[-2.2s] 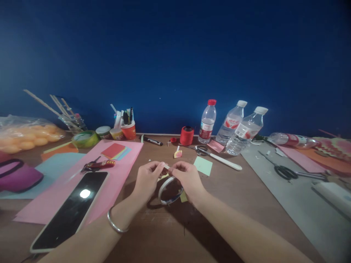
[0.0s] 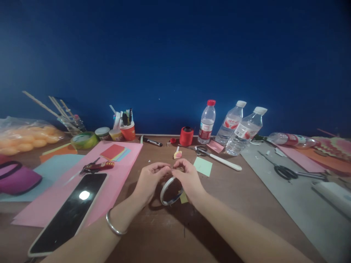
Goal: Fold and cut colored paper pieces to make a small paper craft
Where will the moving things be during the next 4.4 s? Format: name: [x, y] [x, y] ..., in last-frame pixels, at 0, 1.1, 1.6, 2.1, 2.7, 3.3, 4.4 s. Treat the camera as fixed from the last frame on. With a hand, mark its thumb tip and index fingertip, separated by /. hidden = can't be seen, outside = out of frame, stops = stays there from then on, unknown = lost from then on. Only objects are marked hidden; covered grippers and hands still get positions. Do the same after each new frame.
white tape roll: [171, 191] [172, 190] [172, 190] [172, 189] [172, 188] [173, 187] [176, 178]
narrow yellow paper strip: hidden [167, 169] [166, 168] [163, 166] [159, 164] [161, 165] [159, 191]
left hand: [168, 167]/[169, 167] [166, 167]/[163, 164] [165, 166]/[161, 163] [169, 169]/[164, 162] [165, 168]/[162, 162] [164, 168]/[162, 160] [175, 182]/[172, 187]
right hand: [173, 171]/[176, 168] [174, 171]/[173, 172] [175, 171]/[173, 173] [172, 171]/[172, 172] [172, 172]/[173, 174] [174, 171]/[172, 174] [180, 177]/[172, 173]

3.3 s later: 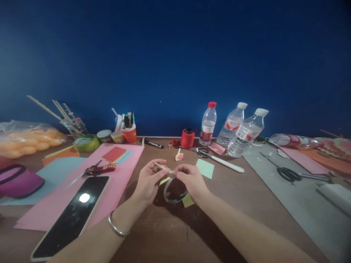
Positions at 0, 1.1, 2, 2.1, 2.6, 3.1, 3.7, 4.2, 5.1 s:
white tape roll: [175, 190] [178, 181] [181, 178] [182, 178] [183, 177] [183, 178] [181, 177] [168, 163] [171, 169]
black-handled scissors: [201, 153] [201, 153] [201, 153] [201, 153] [202, 152] [201, 157] [199, 153] [188, 176] [179, 181]
narrow yellow paper strip: [163, 168] [162, 194] [161, 189] [160, 190] [161, 190] [160, 191] [160, 188] [155, 177] [157, 181]
left hand: [166, 171]/[164, 162] [177, 185]/[174, 189] [173, 178]/[172, 182] [174, 178]/[173, 182] [174, 178]/[173, 182] [175, 178]/[173, 182] [172, 175]/[172, 178] [161, 164]/[161, 163] [167, 168]/[164, 171]
right hand: [176, 174]/[174, 176] [182, 180]/[174, 176] [212, 157]/[208, 155] [214, 156]/[210, 153] [206, 155]/[203, 150] [206, 160]/[207, 160] [195, 160]/[200, 157] [190, 181]/[198, 192] [181, 187]/[192, 195]

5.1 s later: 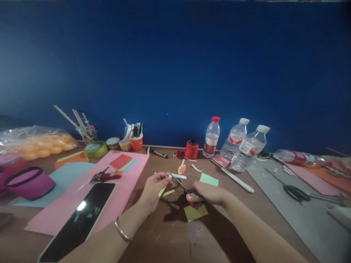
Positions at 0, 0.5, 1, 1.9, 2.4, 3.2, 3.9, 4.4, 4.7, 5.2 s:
black-handled scissors: [187, 191] [184, 190] [183, 191] [183, 191] [182, 191] [182, 191] [183, 190] [190, 175] [196, 168] [199, 166]
left hand: [173, 178]/[170, 181] [172, 178]/[169, 181] [174, 182]/[170, 185] [174, 182]/[170, 186] [173, 182]/[169, 186] [173, 181]/[169, 185] [174, 182]/[170, 185] [171, 180]/[171, 182] [161, 172]/[161, 175] [168, 182]/[164, 181]
right hand: [186, 198]/[196, 208] [182, 196]/[191, 208] [182, 197]/[190, 208] [182, 198]/[189, 207] [181, 198]/[190, 208] [181, 198]/[191, 208] [185, 194]/[190, 208] [189, 180]/[186, 189] [193, 175]/[197, 166] [204, 166]/[208, 163]

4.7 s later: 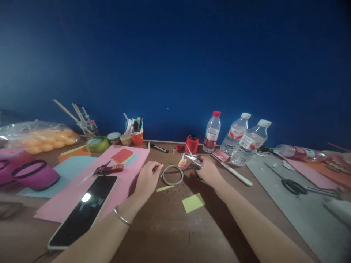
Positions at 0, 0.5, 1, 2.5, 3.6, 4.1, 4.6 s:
white tape roll: [172, 175] [173, 175] [173, 189] [177, 180] [178, 183] [170, 188] [176, 181]
narrow yellow paper strip: [165, 188] [165, 188] hidden hidden hidden hidden [170, 179]
left hand: [161, 166]/[161, 168] [168, 175]/[164, 174] [167, 176]/[171, 176] [170, 176]/[172, 177] [174, 181]/[169, 173] [171, 175]/[162, 165] [171, 173]/[169, 170]
right hand: [193, 169]/[196, 160] [203, 160]/[207, 157] [202, 162]/[206, 156] [188, 165]/[189, 170] [180, 176]/[178, 176] [180, 176]/[174, 171] [187, 167]/[188, 168]

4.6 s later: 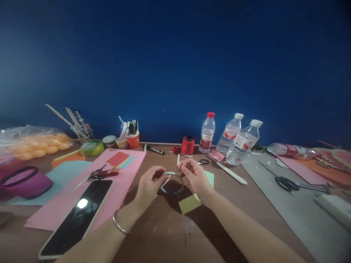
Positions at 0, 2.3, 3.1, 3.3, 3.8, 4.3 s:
white tape roll: [172, 183] [177, 188] [178, 191] [179, 189] [178, 205] [174, 205]
narrow yellow paper strip: [166, 182] hidden [167, 182] [175, 176] [172, 174] [175, 176]
right hand: [183, 169]/[183, 170] [180, 173]/[178, 172] [180, 174]/[181, 174] [182, 170]/[182, 171] [173, 181]/[175, 182] [175, 176]/[175, 181]

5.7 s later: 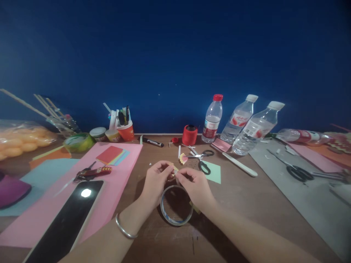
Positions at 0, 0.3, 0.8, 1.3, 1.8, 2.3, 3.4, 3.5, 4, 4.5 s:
white tape roll: [177, 205] [177, 202] [177, 199] stops
left hand: [174, 167]/[172, 166] [173, 167]/[170, 166] [175, 172]/[177, 171] [176, 169]/[177, 170] [176, 172]/[179, 174] stops

